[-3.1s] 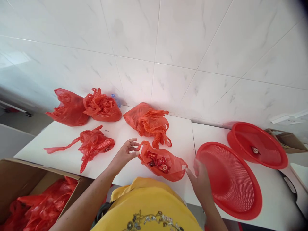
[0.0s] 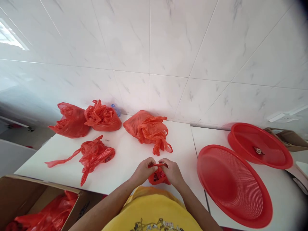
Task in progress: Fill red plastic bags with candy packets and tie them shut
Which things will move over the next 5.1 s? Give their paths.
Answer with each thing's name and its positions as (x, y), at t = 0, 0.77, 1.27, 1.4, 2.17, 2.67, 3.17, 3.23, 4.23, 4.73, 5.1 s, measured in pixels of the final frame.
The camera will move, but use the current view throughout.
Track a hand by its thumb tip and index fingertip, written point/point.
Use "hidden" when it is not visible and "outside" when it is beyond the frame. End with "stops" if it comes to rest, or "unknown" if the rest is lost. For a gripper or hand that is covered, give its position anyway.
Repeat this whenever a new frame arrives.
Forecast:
red plastic bag with candy: (159, 175) (159, 174) (158, 174) (158, 174) (159, 168) (160, 169) (159, 168) (159, 170) (136, 164) (111, 139) (109, 140)
left hand: (157, 168)/(155, 168) (141, 182)/(144, 162) (157, 177)/(157, 165) (156, 174)/(156, 173) (153, 177)/(150, 166) (153, 176)/(150, 172) (144, 169)/(144, 171) (142, 170)/(142, 172) (130, 161)/(136, 159) (115, 145)/(116, 139) (149, 152)/(153, 144)
right hand: (163, 166)/(158, 163) (171, 178)/(177, 161) unknown

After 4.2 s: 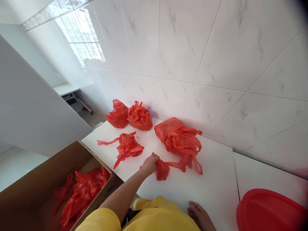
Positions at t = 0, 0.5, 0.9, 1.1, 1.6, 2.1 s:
red plastic bag with candy: (162, 169) (144, 137) stops
red plastic bag: hidden hidden hidden hidden (195, 152) (201, 149)
left hand: (155, 164)/(161, 163) (146, 143)/(148, 138) (176, 163)/(182, 155) (182, 158)/(183, 146) (191, 156)/(192, 142) (195, 153)/(198, 143)

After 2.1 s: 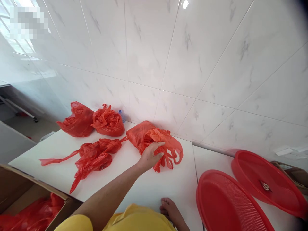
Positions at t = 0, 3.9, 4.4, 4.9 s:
red plastic bag: (166, 149) (156, 188) (160, 187) (157, 190)
left hand: (161, 153)/(164, 144) (146, 171)/(144, 173) (151, 184)/(157, 183) unknown

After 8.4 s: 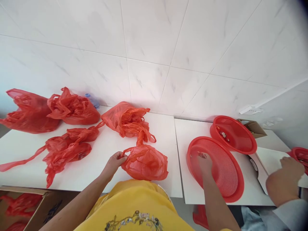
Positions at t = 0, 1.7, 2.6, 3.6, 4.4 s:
red plastic bag: (146, 163) (143, 166) (141, 167) (137, 167) (133, 174)
handful of red candy packets: (202, 156) (133, 168) (133, 168) hidden hidden
left hand: (129, 156)/(126, 158) (128, 155)/(125, 158) (124, 155)/(122, 158) (119, 158)/(119, 158) (133, 174)/(136, 166)

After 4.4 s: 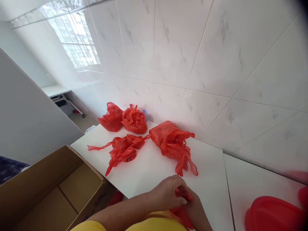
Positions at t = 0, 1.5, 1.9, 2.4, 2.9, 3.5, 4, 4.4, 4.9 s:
red plastic bag: (181, 204) (181, 193) (181, 196) (181, 195) (176, 196) (180, 192) (179, 194) (178, 197) (148, 177)
left hand: (184, 204)/(188, 196) (177, 187)/(176, 187) (170, 188)/(172, 188) (159, 192)/(163, 171) (176, 198)/(175, 199) (167, 186)/(166, 189) (162, 191)/(159, 193) (172, 205)/(175, 180) (140, 178)/(144, 173)
right hand: (180, 197)/(176, 195) (187, 190)/(181, 181) (189, 187)/(187, 185) (191, 211)/(198, 189) (177, 198)/(178, 198) (192, 189)/(186, 186) (200, 193)/(198, 192) (184, 198)/(182, 194) (188, 203)/(187, 204)

